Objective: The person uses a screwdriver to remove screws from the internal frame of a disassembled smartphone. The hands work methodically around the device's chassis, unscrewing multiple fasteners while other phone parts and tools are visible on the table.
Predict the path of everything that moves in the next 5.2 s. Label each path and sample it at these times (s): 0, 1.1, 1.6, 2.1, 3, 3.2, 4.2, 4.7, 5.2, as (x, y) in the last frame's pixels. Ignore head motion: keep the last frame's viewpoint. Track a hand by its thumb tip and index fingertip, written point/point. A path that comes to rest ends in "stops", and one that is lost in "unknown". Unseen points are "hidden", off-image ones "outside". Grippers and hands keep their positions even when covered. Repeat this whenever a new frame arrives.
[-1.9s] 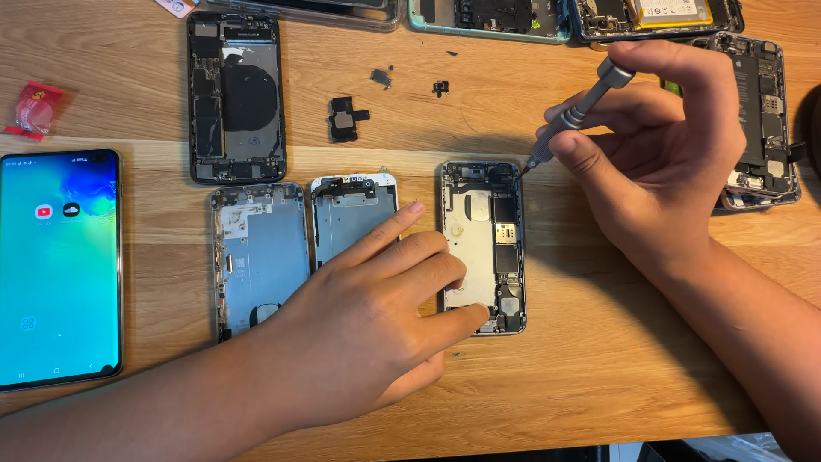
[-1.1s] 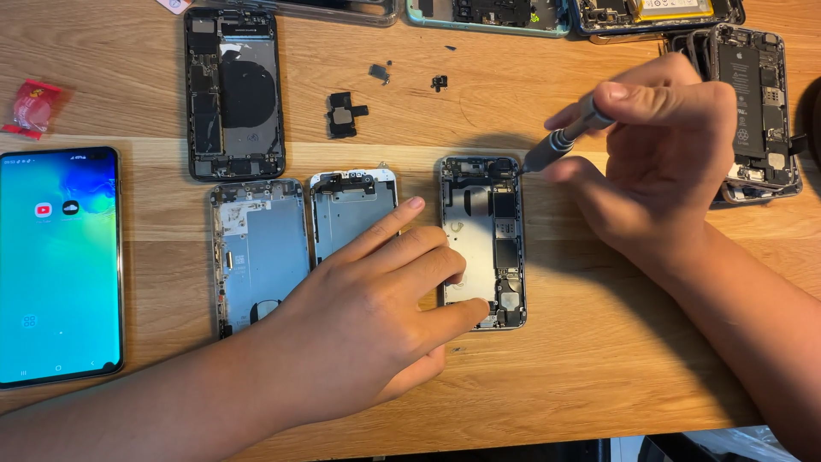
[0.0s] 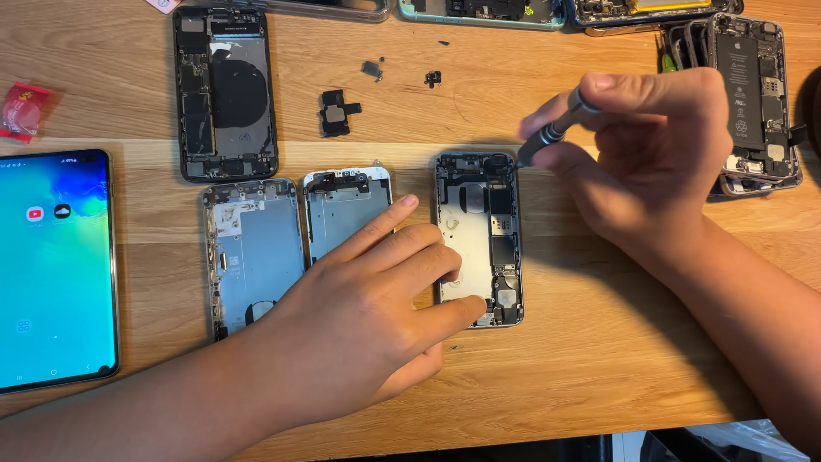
gray precision screwdriver: (554, 130) (534, 140) (492, 210) (480, 223) (510, 221) (510, 221) (511, 229) (513, 224) (553, 193)
left hand: (434, 333)/(464, 309) (405, 269)/(451, 256) (403, 248)/(411, 243) (419, 255)/(421, 242) (459, 283)/(455, 265) (455, 278)/(456, 268) (438, 270)/(440, 276) (445, 277)/(450, 266) (430, 316)/(445, 312)
right hand: (538, 144)/(607, 101) (517, 163)/(559, 109) (482, 258)/(515, 172) (472, 265)/(503, 186) (494, 263)/(569, 174) (492, 262)/(566, 177) (490, 271)/(573, 189) (493, 269)/(578, 182) (529, 227)/(623, 141)

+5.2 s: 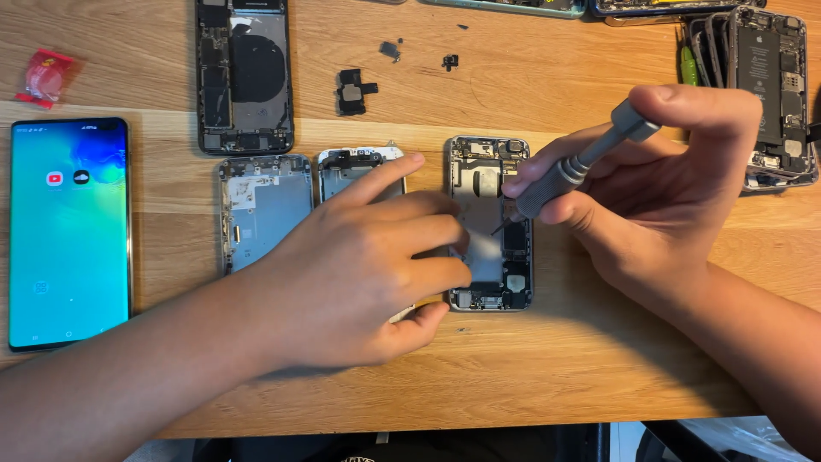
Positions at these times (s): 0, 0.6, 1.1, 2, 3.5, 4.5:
gray precision screwdriver: (572, 169) (560, 167) (547, 178) (539, 195) (529, 190) (515, 171)
open phone chassis with silver battery bay and logic board: (490, 223) (463, 190) (462, 188) (461, 187) (462, 188) (483, 206)
left hand: (441, 293)/(456, 291) (433, 265)/(424, 252) (431, 267)/(425, 248) (430, 265)/(422, 252) (431, 265)/(426, 251) (457, 275)/(446, 258)
right hand: (545, 205)/(647, 115) (540, 190)/(628, 128) (527, 212)/(587, 138) (528, 230)/(562, 164) (515, 223)/(556, 157) (502, 211)/(573, 128)

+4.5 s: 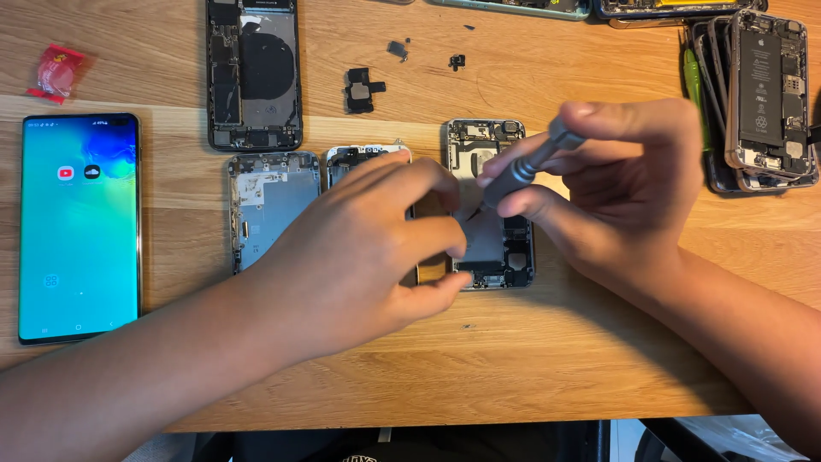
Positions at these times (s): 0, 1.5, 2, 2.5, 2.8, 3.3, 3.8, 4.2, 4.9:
gray precision screwdriver: (523, 169) (551, 193) (550, 195) (555, 184) (567, 194) (552, 213) (536, 229) (532, 230) (525, 247)
open phone chassis with silver battery bay and logic board: (490, 204) (489, 205) (489, 205) (489, 205) (489, 205) (478, 189) (471, 179) stops
left hand: (464, 272)/(454, 255) (469, 246)/(471, 243) (463, 251)/(471, 243) (465, 267)/(466, 240) (450, 271)/(449, 268) (448, 271)/(453, 253) (441, 259)/(440, 242) stops
right hand: (510, 208)/(582, 127) (524, 235)/(643, 147) (521, 239)/(636, 148) (533, 224)/(638, 137) (540, 232)/(655, 142) (547, 265)/(603, 160) (543, 278)/(562, 197) (539, 280)/(558, 199) (514, 297)/(550, 236)

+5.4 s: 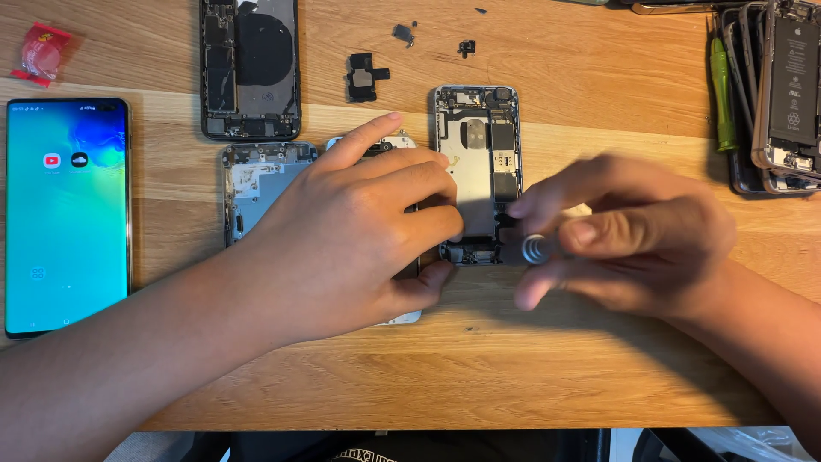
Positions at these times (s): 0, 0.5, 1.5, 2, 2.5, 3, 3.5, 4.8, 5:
gray precision screwdriver: (535, 248) (538, 250) (528, 249) (538, 160) (523, 175) (592, 194) (586, 204) (590, 219) (584, 221)
open phone chassis with silver battery bay and logic board: (477, 176) (478, 177) (478, 181) (501, 223) stops
left hand: (443, 259)/(439, 244) (445, 259)/(441, 241) (446, 270)/(445, 250) (465, 292)/(451, 292) (463, 295)/(448, 291) (471, 264)/(473, 237) (481, 257)/(474, 244) (482, 258)/(477, 256) (481, 260)/(471, 258)
right hand: (526, 309)/(564, 235) (556, 247)/(567, 235) (559, 281)/(554, 220) (510, 196)/(605, 116) (503, 212)/(584, 136) (557, 228)/(713, 152) (548, 239)/(705, 154) (574, 227)/(647, 148) (564, 244)/(602, 199)

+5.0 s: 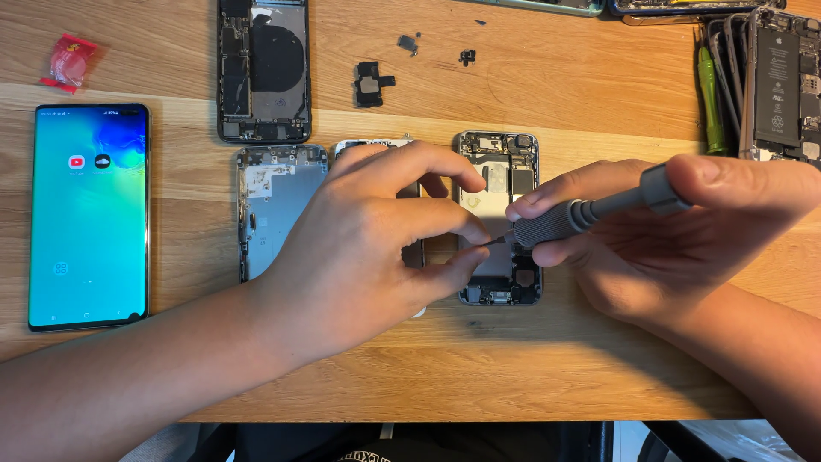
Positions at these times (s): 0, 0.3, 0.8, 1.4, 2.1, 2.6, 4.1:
gray precision screwdriver: (580, 216) (577, 217) (578, 218) (613, 119) (566, 96) (532, 96) (504, 116)
left hand: (483, 253)/(474, 251) (479, 252)/(472, 253) (480, 255)/(476, 249) (452, 258)/(457, 260) (454, 276)/(444, 284) stops
right hand: (561, 238)/(595, 194) (564, 236)/(596, 188) (569, 235)/(583, 206) (572, 139)/(712, 77) (532, 125)/(636, 43) (511, 131)/(580, 46) (517, 130)/(541, 84)

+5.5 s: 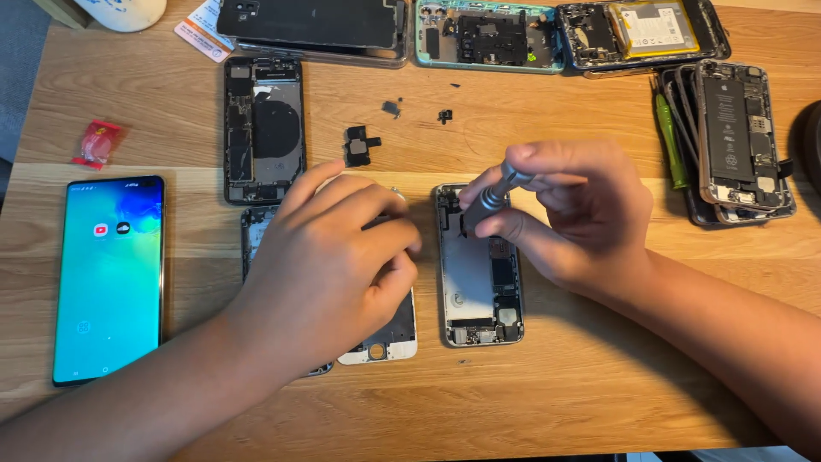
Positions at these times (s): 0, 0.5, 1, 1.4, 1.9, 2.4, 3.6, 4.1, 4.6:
gray precision screwdriver: (491, 199) (467, 226) (503, 217) (505, 219) (509, 227) (503, 234) (509, 230) (510, 231) (519, 232)
left hand: (395, 240)/(408, 250) (413, 247)/(417, 242) (451, 278)/(448, 261) (443, 274)/(446, 258) (436, 269)/(444, 261) (441, 268)/(444, 258) (444, 271)/(444, 259) stops
right hand: (483, 233)/(524, 165) (458, 256)/(481, 198) (491, 249)/(561, 181) (496, 254)/(568, 177) (496, 256)/(582, 188) (489, 263)/(555, 193) (493, 256)/(578, 191) (499, 267)/(576, 184) (505, 269)/(585, 178)

